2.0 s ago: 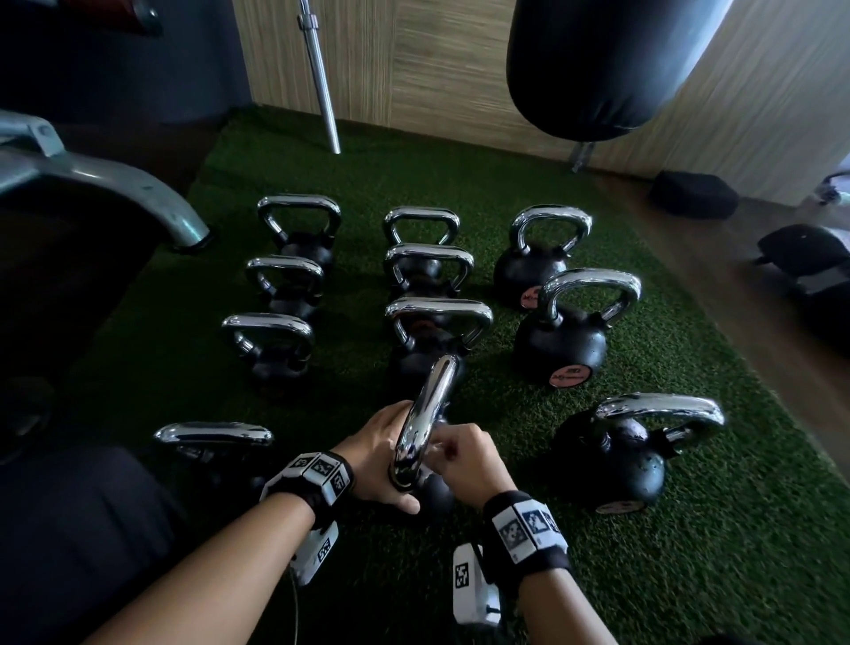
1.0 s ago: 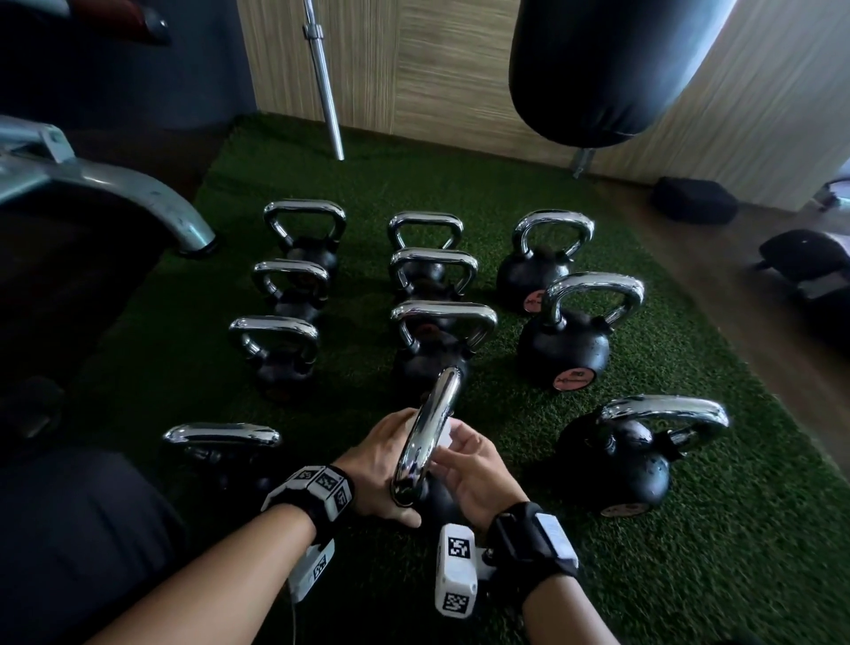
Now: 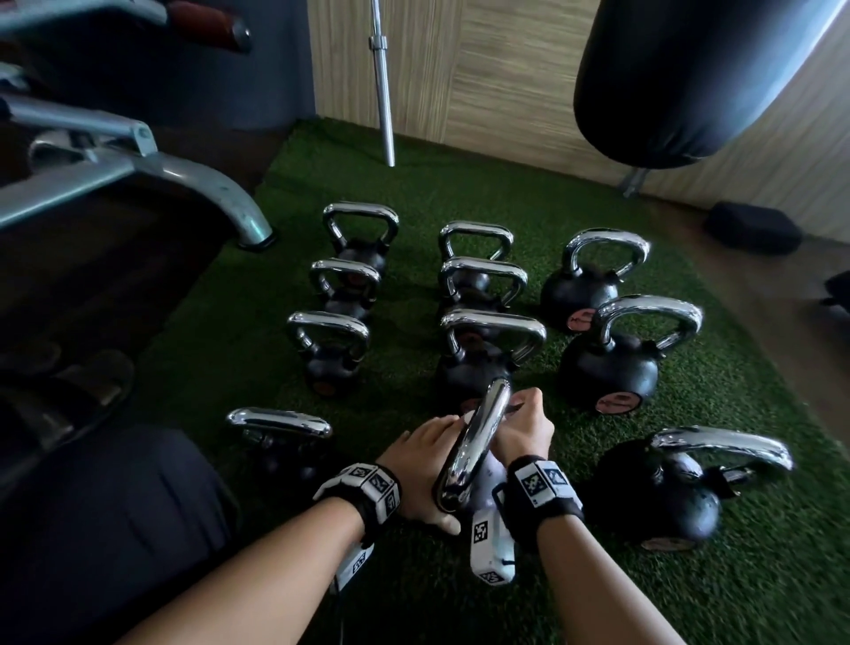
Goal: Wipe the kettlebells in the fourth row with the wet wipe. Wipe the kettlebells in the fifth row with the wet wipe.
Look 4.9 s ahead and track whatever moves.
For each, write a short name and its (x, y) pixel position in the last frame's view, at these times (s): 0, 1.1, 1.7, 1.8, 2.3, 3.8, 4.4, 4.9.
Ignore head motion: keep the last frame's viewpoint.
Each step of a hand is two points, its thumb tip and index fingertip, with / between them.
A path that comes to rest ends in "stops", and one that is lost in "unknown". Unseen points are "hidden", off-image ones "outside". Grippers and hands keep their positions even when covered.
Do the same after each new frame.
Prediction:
white wet wipe: hidden (565, 458) (563, 455) (582, 451) (825, 462) (764, 463) (824, 436) (791, 438)
black kettlebell with chrome handle: (471, 472) (488, 469) (488, 467) stops
black kettlebell with chrome handle: (677, 487) (677, 487) (677, 487) (677, 487) (677, 487) (683, 482) (782, 486) (782, 486)
left hand: (460, 530)/(468, 418) (454, 434)/(486, 386) (459, 430)/(483, 389) (478, 431)/(493, 387) (661, 510)/(601, 452) (715, 505)/(612, 457) (686, 382)/(703, 372) (796, 416)/(781, 398)
right hand: (493, 408)/(511, 404) (568, 456)/(550, 432) (566, 457)/(553, 405) (578, 452)/(571, 398) (803, 460)/(818, 449) (765, 477)/(760, 464) (841, 447)/(841, 436) (796, 431)/outside

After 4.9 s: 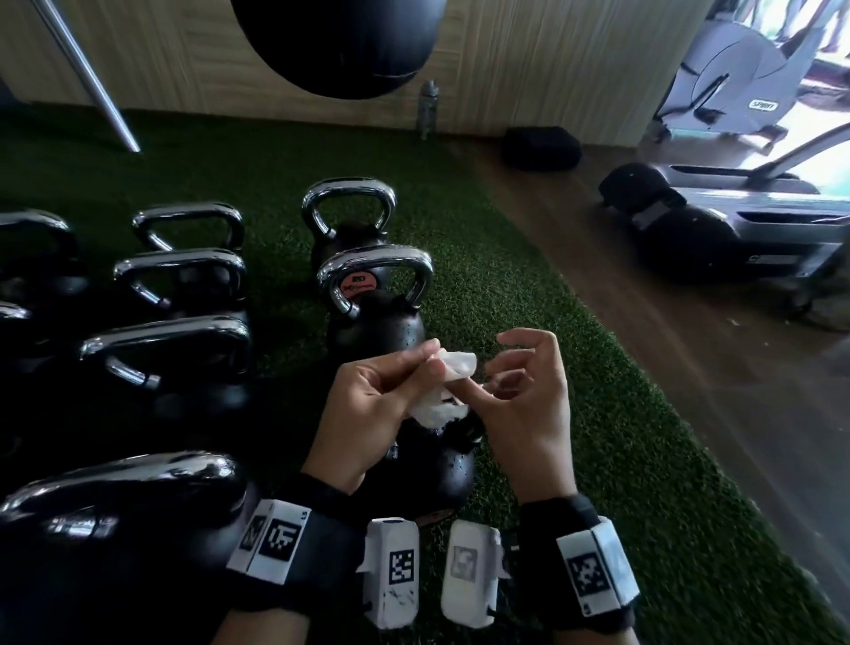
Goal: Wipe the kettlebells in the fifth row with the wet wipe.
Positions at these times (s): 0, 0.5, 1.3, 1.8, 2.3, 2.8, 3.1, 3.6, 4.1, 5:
white wet wipe: (445, 388) (436, 397) (433, 397) (366, 440) (377, 465) (396, 418) (400, 406) (397, 381) (406, 383) (446, 505)
black kettlebell with chrome handle: (432, 459) (432, 458) (435, 459) (425, 453) (424, 454) (432, 456) (426, 455) (424, 446) stops
left hand: (436, 364)/(438, 342) (447, 383)/(444, 357) (419, 399)/(420, 377) (349, 428)/(342, 411) (366, 456)/(357, 443) (386, 399)/(375, 397) (399, 395)/(389, 397) (398, 381)/(397, 377) (406, 383)/(404, 377) (446, 502)/(441, 492)
right hand: (450, 378)/(499, 345) (454, 448)/(463, 420) (453, 447)/(460, 421) (449, 442)/(459, 420) (450, 442)/(460, 420) (497, 481)/(486, 489) (462, 464)/(456, 475) (453, 440)/(447, 425) stops

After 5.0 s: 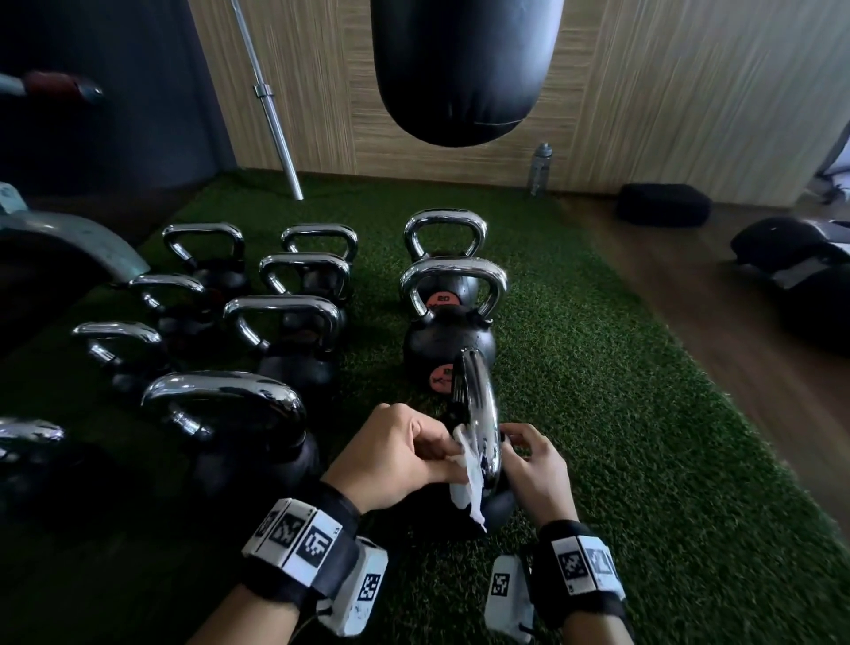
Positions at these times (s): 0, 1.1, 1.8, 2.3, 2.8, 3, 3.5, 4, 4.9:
white wet wipe: (467, 479) (454, 410) (541, 393) (525, 406) (490, 407) (495, 369) (487, 384) (476, 441) (472, 467)
left hand: (469, 476)/(464, 464) (451, 425)/(437, 402) (517, 515)/(447, 412) (478, 494)/(463, 408) (473, 488)/(449, 406) (471, 488)/(444, 415) (468, 490)/(443, 419) (470, 489)/(467, 411) (474, 482)/(467, 407)
right hand: (500, 443)/(496, 430) (453, 439)/(453, 384) (544, 397)/(552, 375) (524, 406)/(538, 383) (488, 395)/(493, 384) (491, 376)/(502, 361) (490, 397)/(491, 374) (471, 453)/(482, 434) (459, 464)/(451, 463)

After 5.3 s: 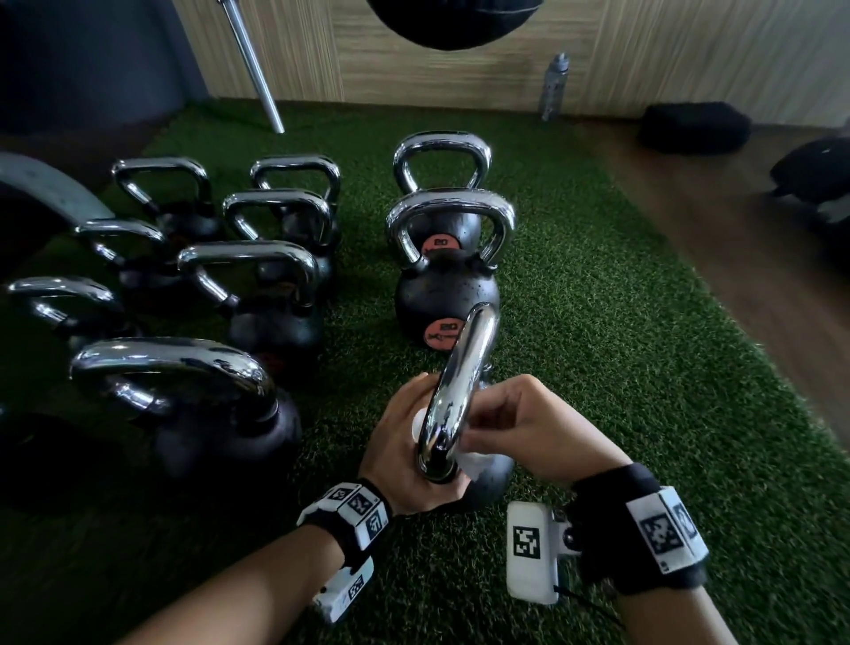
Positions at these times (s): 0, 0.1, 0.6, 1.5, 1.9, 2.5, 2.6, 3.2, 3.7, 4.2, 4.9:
white wet wipe: (467, 459) (478, 445) (486, 385) (498, 357) (502, 347) (519, 334) (528, 329) (543, 351) (518, 160) (471, 155) (466, 172)
black kettlebell with chrome handle: (454, 415) (454, 417) (457, 417) (459, 414) (468, 415) (467, 409) (466, 406) (459, 404) (467, 387) stops
left hand: (468, 463)/(459, 381) (467, 464)/(452, 383) (471, 465)/(450, 377) (476, 459)/(445, 363) (474, 488)/(424, 337) (447, 421)/(477, 331) (433, 408)/(471, 326) (411, 399)/(458, 307) (298, 171)/(343, 156) (348, 199)/(370, 173) (453, 277)/(430, 267)
right hand: (455, 443)/(446, 435) (456, 440)/(446, 427) (467, 377)/(464, 363) (495, 350)/(491, 352) (494, 351)/(505, 340) (507, 344)/(495, 300) (516, 347)/(507, 308) (524, 368)/(519, 331) (487, 174)/(493, 128) (465, 164)/(454, 138) (460, 182)/(457, 152)

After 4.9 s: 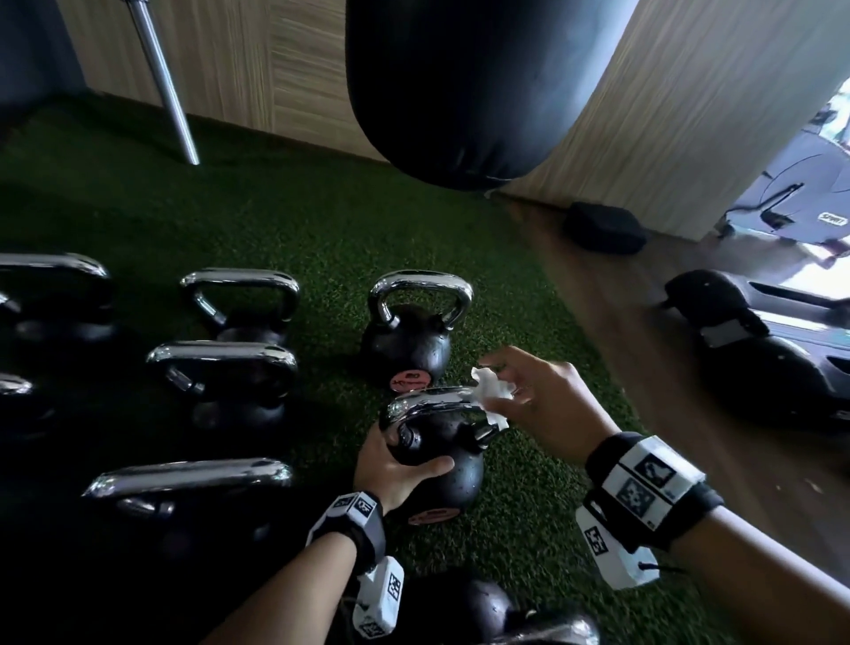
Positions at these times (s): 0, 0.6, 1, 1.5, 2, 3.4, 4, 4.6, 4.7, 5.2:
white wet wipe: (491, 392) (505, 398) (472, 393) (520, 408) (498, 444) (466, 386) (420, 400) (384, 441) (386, 446) (406, 413)
black kettlebell with chrome handle: (436, 452) (438, 453) (434, 453) (441, 453) (444, 450) (467, 440) (463, 440) (454, 444) (453, 445) (459, 430)
left hand: (451, 468)/(414, 431) (449, 464)/(422, 423) (447, 466)/(420, 425) (446, 469)/(424, 429) (447, 470)/(432, 425) (472, 386)/(469, 364) (421, 404)/(421, 381) (389, 454)/(400, 446) (399, 454)/(404, 442) (411, 398)/(403, 384)
right hand: (485, 403)/(481, 365) (502, 401)/(493, 375) (470, 395)/(459, 390) (524, 404)/(513, 390) (497, 432)/(489, 424) (494, 448)/(497, 402) (468, 452)/(470, 433) (463, 457)/(473, 435) (463, 456)/(473, 434) (483, 483)/(492, 476)

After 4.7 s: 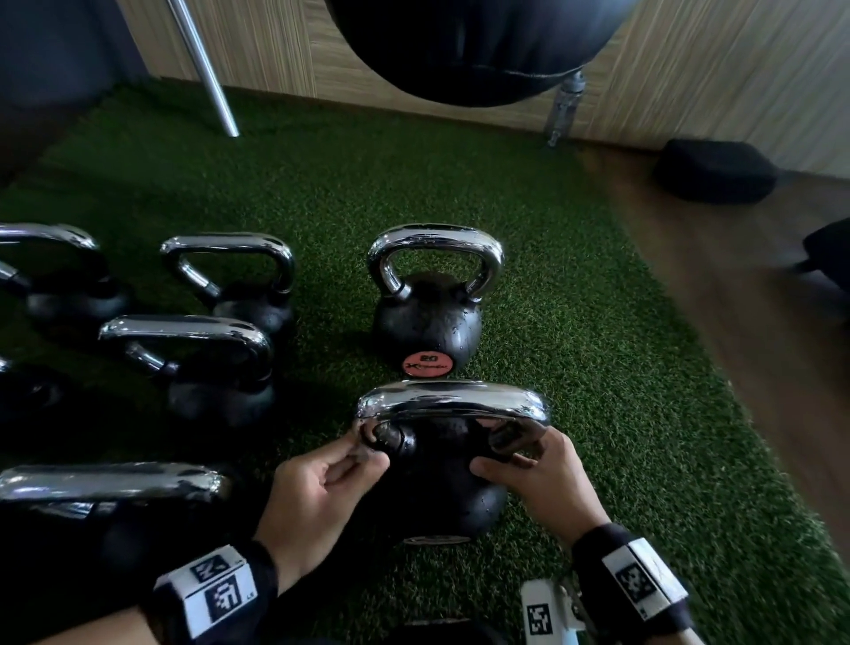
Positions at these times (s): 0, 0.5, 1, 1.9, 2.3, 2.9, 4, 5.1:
white wet wipe: (363, 451) (396, 408) (424, 372) (433, 361) (444, 454) (437, 474) (495, 369) (472, 384)
black kettlebell with chrome handle: (445, 459) (454, 439) (445, 431) stops
left hand: (380, 462)/(387, 447) (403, 389)/(398, 371) (421, 375)/(423, 355) (430, 365)/(430, 345) (443, 465)/(438, 445) (434, 495)/(429, 490) (408, 453)/(402, 357) (463, 504)/(443, 380)
right hand: (473, 468)/(491, 438) (497, 508)/(508, 501) (459, 432)/(457, 386) (438, 445)/(455, 390) (438, 444)/(453, 393) (439, 450)/(456, 396) (502, 399)/(509, 359) (464, 392)/(471, 371)

